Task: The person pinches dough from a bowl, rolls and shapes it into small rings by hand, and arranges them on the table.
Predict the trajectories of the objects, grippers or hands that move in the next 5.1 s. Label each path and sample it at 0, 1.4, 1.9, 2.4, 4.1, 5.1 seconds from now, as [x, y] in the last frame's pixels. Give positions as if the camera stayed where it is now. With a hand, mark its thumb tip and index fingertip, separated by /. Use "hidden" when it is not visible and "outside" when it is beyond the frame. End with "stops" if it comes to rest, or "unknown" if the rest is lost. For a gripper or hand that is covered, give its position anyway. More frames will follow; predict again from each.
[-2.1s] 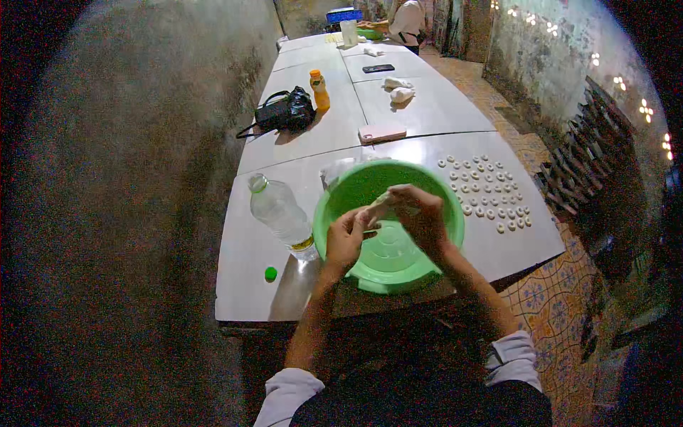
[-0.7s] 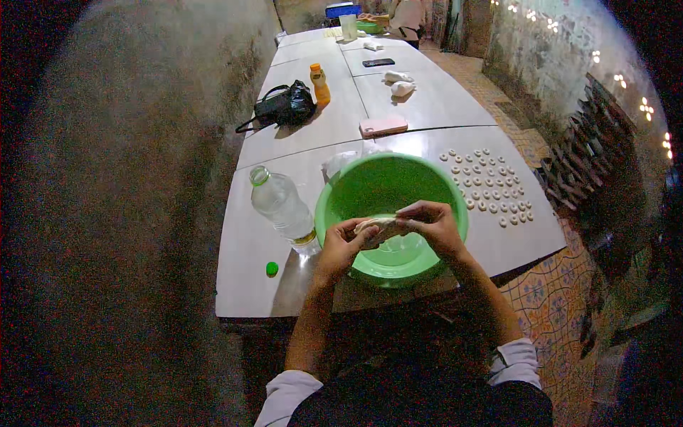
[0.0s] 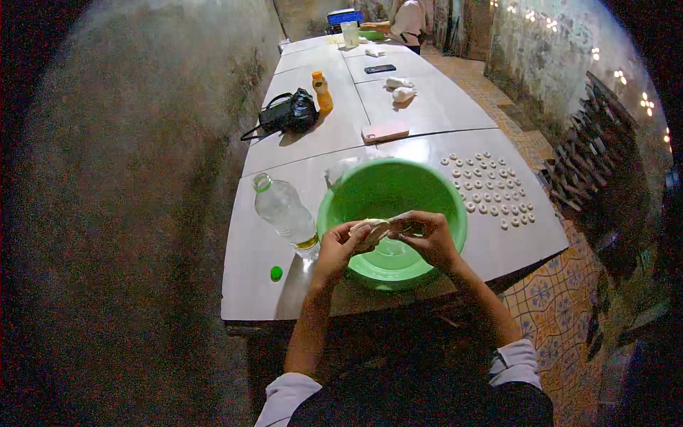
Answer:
left hand: [366, 224]/[371, 220] [378, 208]/[411, 193] [338, 233]/[364, 196] [347, 199]/[378, 189] [354, 204]/[386, 180] [365, 218]/[394, 195]
right hand: [395, 233]/[392, 220] [369, 221]/[369, 198] [332, 256]/[325, 227] [355, 224]/[352, 193] [352, 259]/[340, 224] [357, 258]/[355, 220]

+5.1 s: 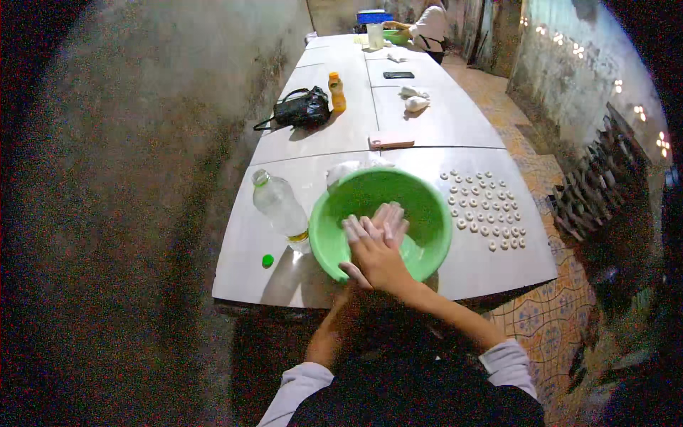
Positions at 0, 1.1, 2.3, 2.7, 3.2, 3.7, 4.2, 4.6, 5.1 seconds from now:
small piece of white dough: hidden hidden [373, 252] [373, 264] [374, 265] [375, 266] [375, 265] stops
left hand: [360, 222]/[390, 205] [369, 221]/[392, 201] [354, 214]/[383, 198] [346, 221]/[387, 204] [340, 222]/[395, 205] [339, 221]/[398, 207] [339, 219]/[398, 205] [341, 216]/[405, 203] [346, 217]/[411, 207]
right hand: [345, 258]/[348, 223] [368, 228]/[366, 207] [402, 253]/[407, 213] [379, 295]/[373, 256] [380, 301]/[377, 257] [379, 303]/[373, 261] [377, 300]/[377, 252] [384, 302]/[375, 259] [385, 303]/[376, 260]

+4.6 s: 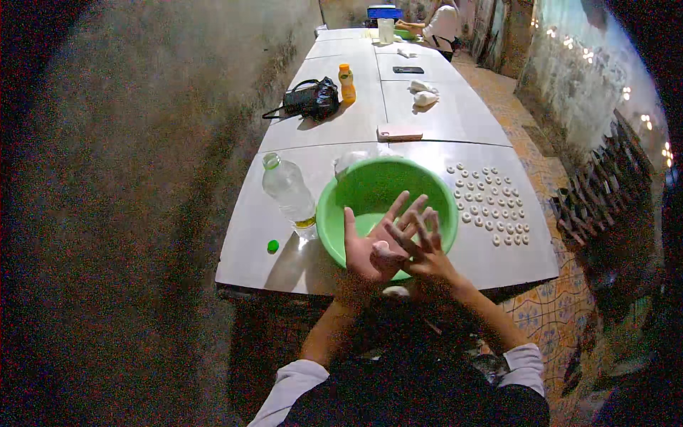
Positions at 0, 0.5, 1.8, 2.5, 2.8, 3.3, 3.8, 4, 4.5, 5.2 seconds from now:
small piece of white dough: [380, 249] [382, 251] [379, 247] [375, 236] [377, 238] [372, 228] [378, 234] [381, 236] [381, 236] [385, 243]
left hand: [344, 201]/[408, 190] [348, 202]/[414, 194] [342, 198]/[408, 183] [326, 199]/[389, 174] [329, 202]/[385, 173] [312, 218]/[348, 163] [319, 205]/[384, 165] [323, 204]/[394, 170] [328, 201]/[395, 171] [356, 188]/[424, 183]
right hand: [385, 290]/[377, 246] [386, 291]/[378, 246] [378, 296]/[376, 248] [375, 282]/[375, 229] [372, 276]/[374, 223] [362, 273]/[380, 210] [364, 280]/[378, 218] [367, 277]/[373, 221] [382, 267]/[393, 217] [386, 249]/[392, 231]

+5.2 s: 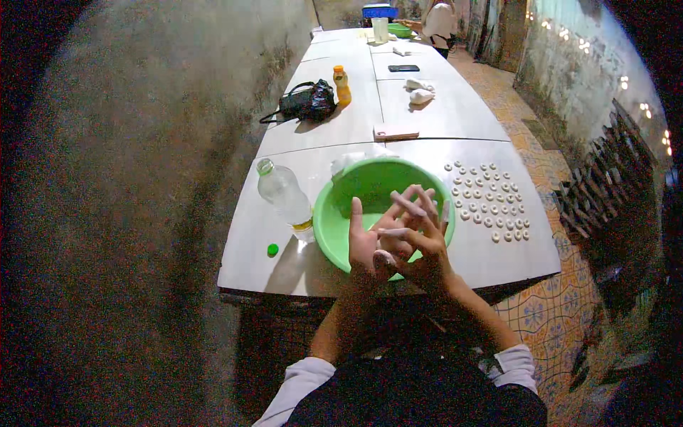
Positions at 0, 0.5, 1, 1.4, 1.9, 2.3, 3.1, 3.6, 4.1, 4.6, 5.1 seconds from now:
small piece of white dough: [380, 244] [375, 245] [383, 246] [382, 247] [378, 246] [380, 250] [379, 246] [395, 258] [407, 272] [410, 280] [416, 286]
left hand: [349, 191]/[417, 183] [361, 193]/[421, 189] [357, 197]/[415, 190] [356, 197]/[414, 191] [352, 197]/[411, 190] [353, 198]/[415, 192] [313, 230]/[364, 171] [323, 237]/[386, 179] [362, 226]/[425, 204] [372, 235]/[429, 217] [373, 239]/[428, 216]
right hand: [381, 250]/[386, 232] [387, 264]/[370, 243] [387, 292]/[398, 229] [390, 291]/[387, 236] [384, 303]/[387, 235] [387, 311]/[399, 230] [370, 303]/[381, 236] [387, 317]/[411, 240] [409, 328]/[418, 263] [429, 328]/[443, 263] [422, 329]/[429, 277]

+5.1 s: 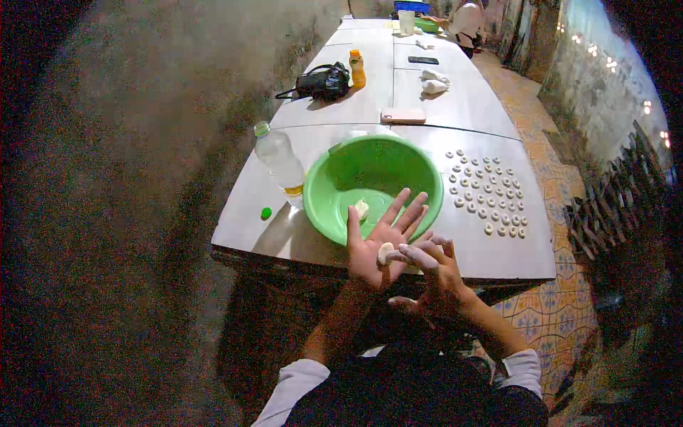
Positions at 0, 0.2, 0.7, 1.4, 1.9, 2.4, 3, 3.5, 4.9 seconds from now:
small piece of white dough: [385, 254] [387, 254] [391, 255] [391, 259] [379, 260] [358, 236] [349, 226] stops
left hand: [347, 201]/[410, 189] [347, 201]/[409, 188] [350, 203]/[411, 189] [354, 205]/[415, 192] [338, 206]/[405, 191] [323, 182]/[389, 174] [316, 174]/[381, 166] [320, 175]/[384, 170] [320, 177]/[378, 170]
right hand: [387, 301]/[397, 245] [385, 300]/[395, 243] [385, 300]/[395, 237] [397, 280]/[398, 257] [380, 278]/[381, 253] [373, 244]/[368, 225] [365, 236]/[358, 223] [361, 239]/[355, 220] [361, 236]/[355, 215]

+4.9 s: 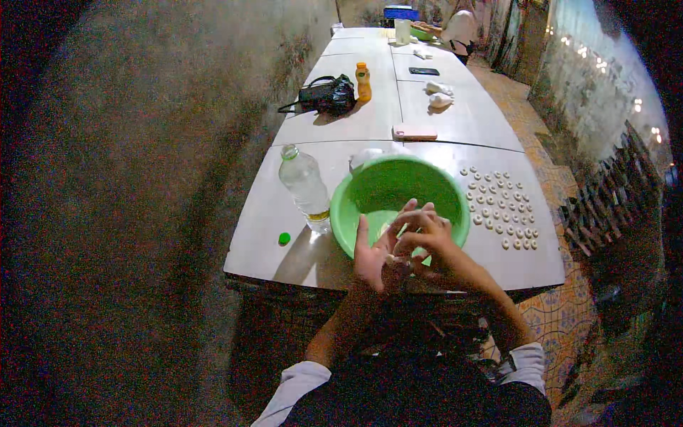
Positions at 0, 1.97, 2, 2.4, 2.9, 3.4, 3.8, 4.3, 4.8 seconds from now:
small piece of white dough: [392, 260] [391, 245] [391, 246] [387, 256] [386, 256] [385, 256] [382, 257] [377, 252] [384, 260]
left hand: [360, 210]/[416, 201] [355, 215]/[402, 196] [354, 215]/[400, 196] [353, 213]/[404, 196] [353, 214]/[403, 196] [340, 217]/[392, 190] [332, 223]/[385, 190] [335, 222]/[390, 192] [341, 221]/[395, 195]
right hand: [402, 266]/[397, 246] [405, 253]/[398, 239] [405, 252]/[397, 237] [402, 258]/[390, 244] [401, 259]/[388, 249] [392, 264]/[403, 242] [389, 264]/[387, 245] [394, 265]/[382, 250] [394, 264]/[389, 252]

